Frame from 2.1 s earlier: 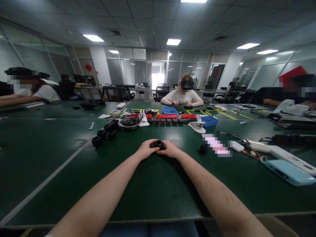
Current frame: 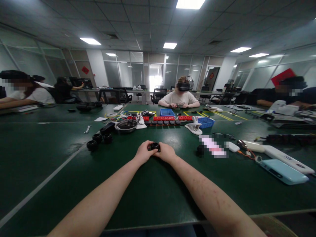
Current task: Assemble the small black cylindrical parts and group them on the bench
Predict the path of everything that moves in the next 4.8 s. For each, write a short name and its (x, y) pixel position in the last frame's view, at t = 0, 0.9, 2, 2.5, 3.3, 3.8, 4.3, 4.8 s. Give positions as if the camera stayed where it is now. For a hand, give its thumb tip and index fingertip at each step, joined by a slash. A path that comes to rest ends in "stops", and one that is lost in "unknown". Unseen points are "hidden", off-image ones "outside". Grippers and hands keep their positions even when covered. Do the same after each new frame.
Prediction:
left hand: (156, 150)/(154, 144) (155, 151)/(156, 142) (156, 149)/(154, 143) (155, 149)/(152, 140) (156, 149)/(150, 139) (156, 148)/(154, 142) stops

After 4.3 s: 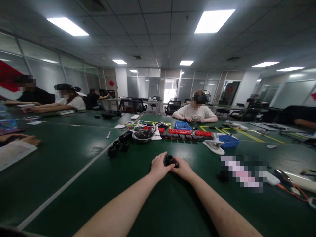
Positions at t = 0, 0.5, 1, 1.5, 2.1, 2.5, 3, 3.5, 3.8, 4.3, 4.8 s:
left hand: (173, 161)/(168, 150) (172, 159)/(168, 153) (170, 161)/(172, 154) (171, 161)/(171, 154) (169, 159)/(169, 152) (169, 161)/(170, 152) (171, 161)/(171, 153) (170, 159)/(169, 152) (169, 161)/(171, 153) (171, 161)/(170, 154) (171, 163)/(173, 155)

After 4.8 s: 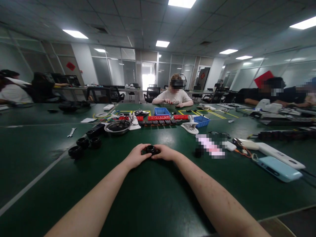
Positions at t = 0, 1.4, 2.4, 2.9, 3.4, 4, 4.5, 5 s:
black cylindrical housing: (152, 151) (149, 151) (104, 153) (96, 152) (93, 151) (88, 151) stops
black cylindrical ring: (151, 149) (150, 148) (153, 149) (153, 149) (153, 149) (151, 150) (137, 150) (80, 138)
left hand: (150, 154)/(152, 145) (151, 155)/(149, 154) (107, 158)/(95, 144) (111, 164)/(109, 157) (115, 159)/(115, 154) (145, 157)/(144, 143) (140, 156)/(143, 147) (89, 139)/(87, 131)
right hand: (153, 158)/(151, 152) (146, 153)/(150, 148) (152, 152)/(156, 139) (152, 152)/(154, 144) (152, 152)/(154, 144) (163, 136)/(159, 145) (159, 141)/(159, 137) (156, 145)/(156, 143)

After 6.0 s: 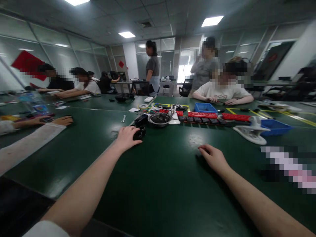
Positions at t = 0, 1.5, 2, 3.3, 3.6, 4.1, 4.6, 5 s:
black cylindrical part: (270, 174) (202, 156) (197, 155) (198, 161) stops
left hand: (141, 141)/(139, 130) (202, 162)/(201, 146) (202, 158)/(198, 153) (201, 166)/(197, 157) (201, 167)/(201, 157) (201, 165)/(197, 155) (201, 165)/(203, 155) (200, 163)/(199, 154)
right hand: (199, 149)/(197, 150) (200, 164)/(198, 153) (194, 162)/(200, 155) (196, 166)/(198, 160) (199, 169)/(194, 156) (197, 164)/(199, 160) (202, 167)/(197, 160) (196, 166)/(198, 159)

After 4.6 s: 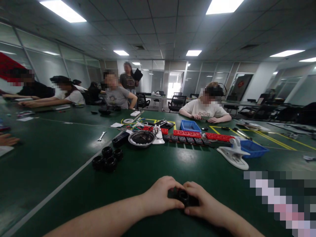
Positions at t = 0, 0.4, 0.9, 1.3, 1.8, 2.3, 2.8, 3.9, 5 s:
left hand: (184, 211)/(186, 193) (183, 207)/(182, 192) (184, 215)/(183, 198) (181, 215)/(186, 198) (181, 210)/(180, 195) (183, 213)/(188, 198) (182, 206)/(184, 194) (184, 209)/(182, 195) (183, 207)/(187, 198)
right hand: (185, 213)/(180, 200) (179, 208)/(182, 197) (178, 216)/(185, 204) (187, 222)/(181, 204) (178, 211)/(186, 203) (186, 214)/(186, 207) (178, 215)/(182, 194) (180, 214)/(186, 202) (184, 220)/(183, 202)

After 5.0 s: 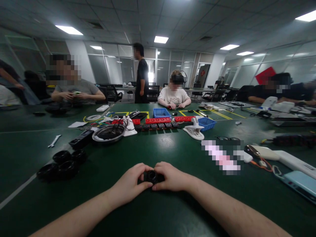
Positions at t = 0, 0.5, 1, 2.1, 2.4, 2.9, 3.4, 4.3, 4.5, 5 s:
left hand: (150, 183)/(154, 174) (151, 183)/(152, 175) (154, 188)/(155, 180) (151, 184)/(150, 172) (151, 190)/(153, 172) (152, 185)/(149, 172) (149, 186)/(152, 169) (152, 193)/(154, 177) (149, 186)/(150, 174) (150, 190)/(152, 177)
right hand: (152, 192)/(152, 179) (148, 187)/(155, 176) (155, 194)/(158, 182) (150, 186)/(154, 174) (156, 187)/(154, 182) (151, 185)/(155, 179) (154, 186)/(151, 179) (152, 191)/(152, 181) (147, 184)/(152, 177) (154, 191)/(156, 181)

